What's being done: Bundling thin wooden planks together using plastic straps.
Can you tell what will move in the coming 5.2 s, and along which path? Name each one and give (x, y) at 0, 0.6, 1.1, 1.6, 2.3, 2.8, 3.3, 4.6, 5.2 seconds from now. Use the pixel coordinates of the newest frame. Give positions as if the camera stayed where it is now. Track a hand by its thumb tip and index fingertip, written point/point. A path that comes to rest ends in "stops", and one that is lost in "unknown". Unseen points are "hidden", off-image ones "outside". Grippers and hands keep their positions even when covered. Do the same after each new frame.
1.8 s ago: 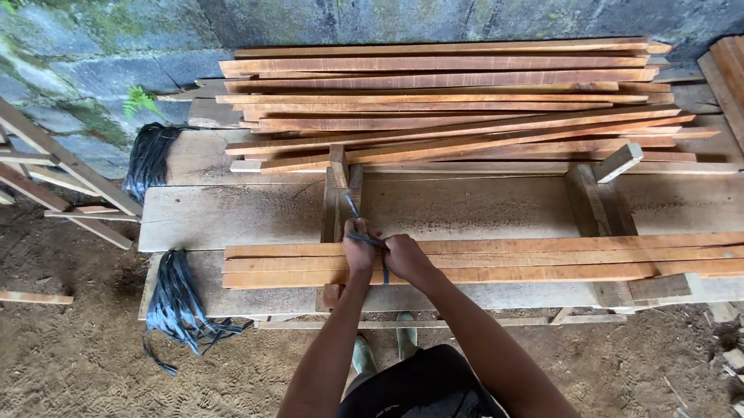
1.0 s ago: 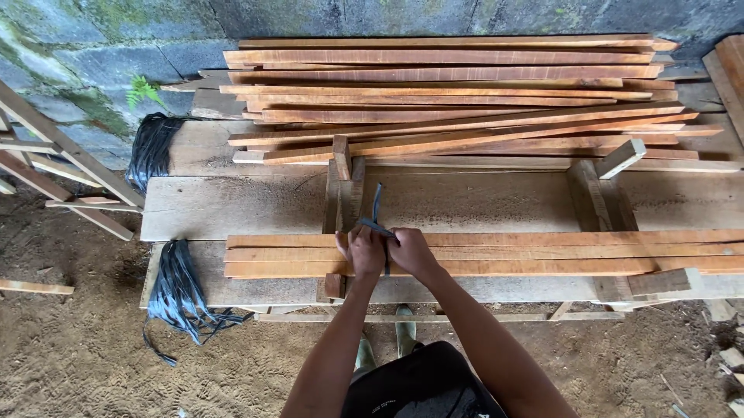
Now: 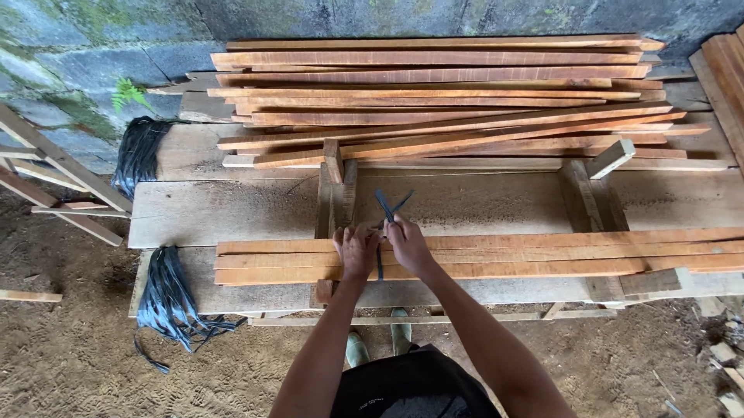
black plastic strap: (381, 238) (378, 238) (378, 239) (378, 244) (377, 246) (377, 249) (377, 256) (378, 246) (376, 235)
left hand: (383, 231)/(373, 236) (382, 234)/(380, 233) (379, 232)/(376, 233) (379, 233)/(373, 230) (371, 238)/(364, 226) (373, 236)/(365, 231) (374, 242)/(361, 235) stops
right hand: (392, 225)/(385, 238) (371, 197)/(378, 198) (380, 236)/(383, 216) (381, 235)/(376, 227) (379, 237)/(375, 230) (379, 238)/(372, 228) (375, 241)/(374, 236) (375, 233)/(385, 241) (380, 230)/(384, 223)

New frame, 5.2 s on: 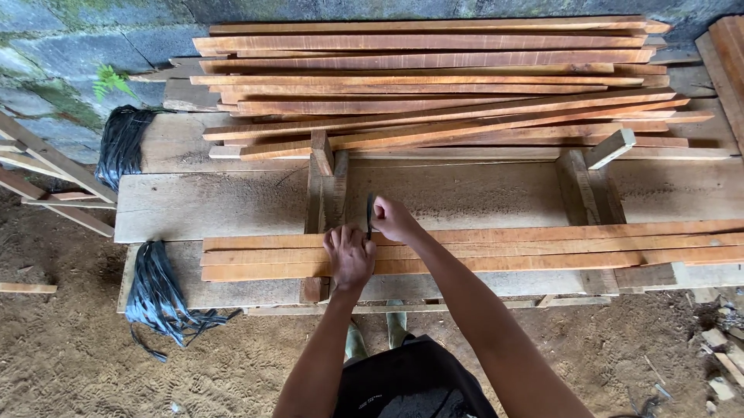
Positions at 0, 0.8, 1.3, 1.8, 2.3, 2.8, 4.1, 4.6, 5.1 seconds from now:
bundle of thin wooden planks: (482, 250) (482, 250) (484, 252) (484, 251) (481, 253) (477, 252) (475, 234) stops
black plastic strap: (370, 230) (370, 237) (371, 234) (368, 233) (376, 247) stops
left hand: (367, 240)/(364, 241) (367, 234)/(363, 241) (367, 235)/(367, 245) (365, 239)/(366, 246) (356, 224)/(353, 223) (299, 252)/(293, 230) (309, 279)/(302, 247) (294, 292)/(299, 256) (235, 290)/(242, 285)
right hand: (375, 224)/(379, 217) (373, 217)/(377, 213) (368, 208)/(374, 208) (362, 207)/(369, 207) (390, 223)/(395, 230) (388, 242)/(393, 238) (372, 251)/(388, 242) (306, 251)/(323, 243) (302, 252)/(315, 245)

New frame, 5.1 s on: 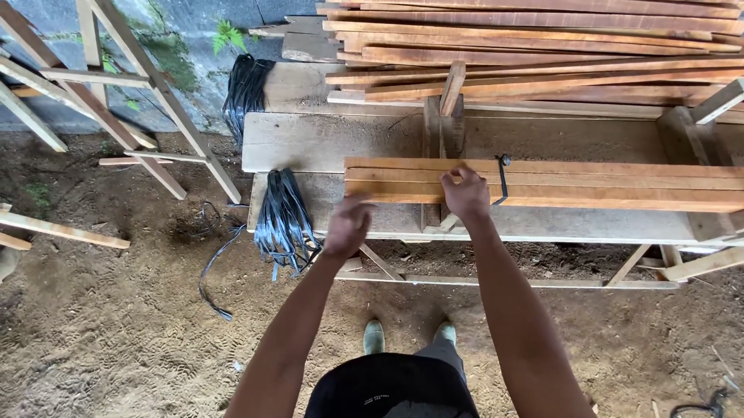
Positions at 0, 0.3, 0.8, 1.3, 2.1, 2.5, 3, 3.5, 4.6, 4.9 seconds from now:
black plastic strap: hidden hidden hidden (285, 191) (444, 141) (466, 188) (551, 183) (596, 160) (647, 113) (685, 111)
left hand: (367, 215)/(376, 209) (310, 217)/(312, 211) (298, 211)/(300, 203) (294, 191)/(299, 191) (403, 181)/(409, 190) (445, 230)/(451, 226) (530, 166)/(533, 171) (547, 150)/(549, 151) (582, 101)/(580, 99) (663, 109)/(665, 106)
right hand: (442, 175)/(446, 174) (442, 177)/(445, 175) (444, 176)/(445, 175) (445, 179)/(447, 177) (450, 169)/(450, 184) (470, 171)/(456, 170) (573, 193)/(567, 204) (673, 169)/(663, 168) (727, 106)/outside (698, 110)/outside

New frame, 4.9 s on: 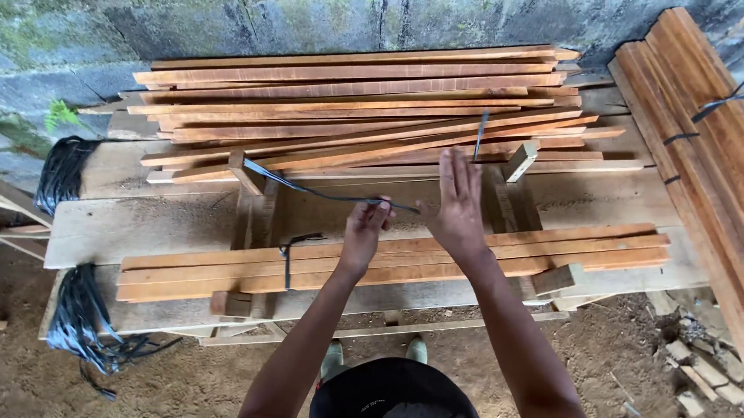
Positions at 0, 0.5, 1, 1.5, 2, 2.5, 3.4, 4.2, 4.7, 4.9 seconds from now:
black plastic strap: (401, 208) (423, 204) (453, 204) (461, 204) (462, 207) (527, 198) (496, 193) (474, 223) (477, 223) (476, 274)
left hand: (384, 205)/(389, 200) (427, 203)/(431, 205) (430, 199)/(433, 198) (413, 201)/(416, 199) (384, 209)/(387, 207) (390, 216)/(390, 218) (429, 296)/(439, 284) (473, 274)/(466, 269) (471, 285)/(465, 287) (468, 303)/(466, 292)
right hand: (420, 203)/(442, 152) (442, 208)/(432, 206) (476, 210)/(471, 209) (490, 212)/(487, 205) (496, 212)/(492, 207) (538, 203)/(534, 195) (507, 178)/(501, 182) (487, 224)/(479, 224) (488, 221)/(490, 223) (499, 229)/(500, 235)

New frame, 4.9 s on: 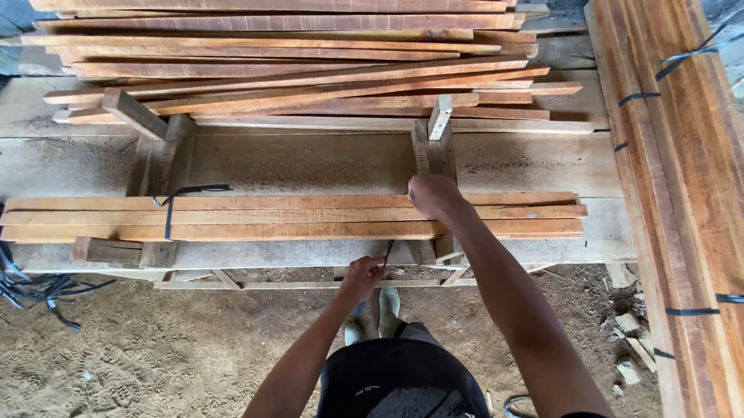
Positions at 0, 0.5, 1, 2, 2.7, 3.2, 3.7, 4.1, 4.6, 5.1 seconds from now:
black plastic strap: (393, 242) (408, 234) (418, 255) (405, 206) (401, 193) stops
left hand: (386, 270)/(388, 259) (392, 285)/(401, 278) (398, 269)/(401, 264) (400, 172)/(401, 174) (404, 179)/(397, 177) (410, 184)/(406, 176) (407, 179)/(406, 179) (408, 182)/(403, 183) (405, 182)/(404, 183) (400, 172)/(401, 170)
right hand: (415, 196)/(419, 203) (409, 262)/(406, 263) (417, 245)/(411, 235) (423, 162)/(415, 166) (413, 174)/(408, 164) (408, 176)/(406, 174) (414, 174)/(413, 175) (412, 182)/(410, 175) (413, 174)/(415, 168) (412, 175)/(410, 164)

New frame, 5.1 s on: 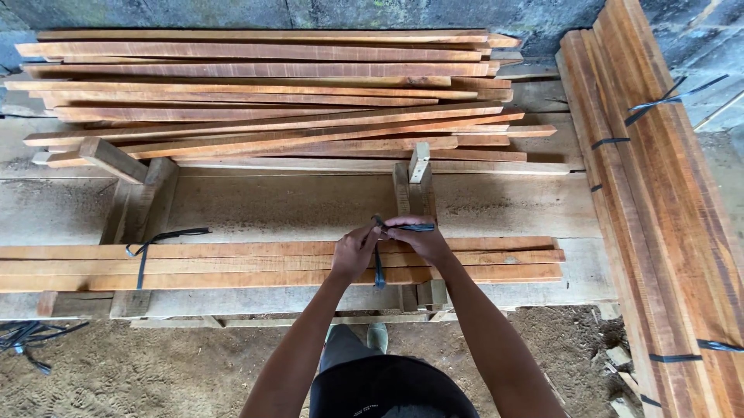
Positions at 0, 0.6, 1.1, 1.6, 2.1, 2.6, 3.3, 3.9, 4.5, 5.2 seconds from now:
left hand: (376, 228)/(378, 224) (377, 230)/(376, 237) (375, 230)/(375, 237) (377, 233)/(370, 237) (381, 239)/(374, 238) (383, 239)/(373, 246) (382, 240)/(374, 243) (383, 239)/(377, 242) (377, 235)/(369, 234) (378, 237)/(370, 237)
right hand: (387, 232)/(386, 221) (392, 222)/(393, 217) (388, 220)/(387, 217) (392, 217)/(392, 218) (389, 217)/(389, 223) (389, 217)/(391, 223) (381, 221)/(388, 231) (389, 216)/(392, 231) (395, 206)/(397, 211) (379, 229)/(385, 240)

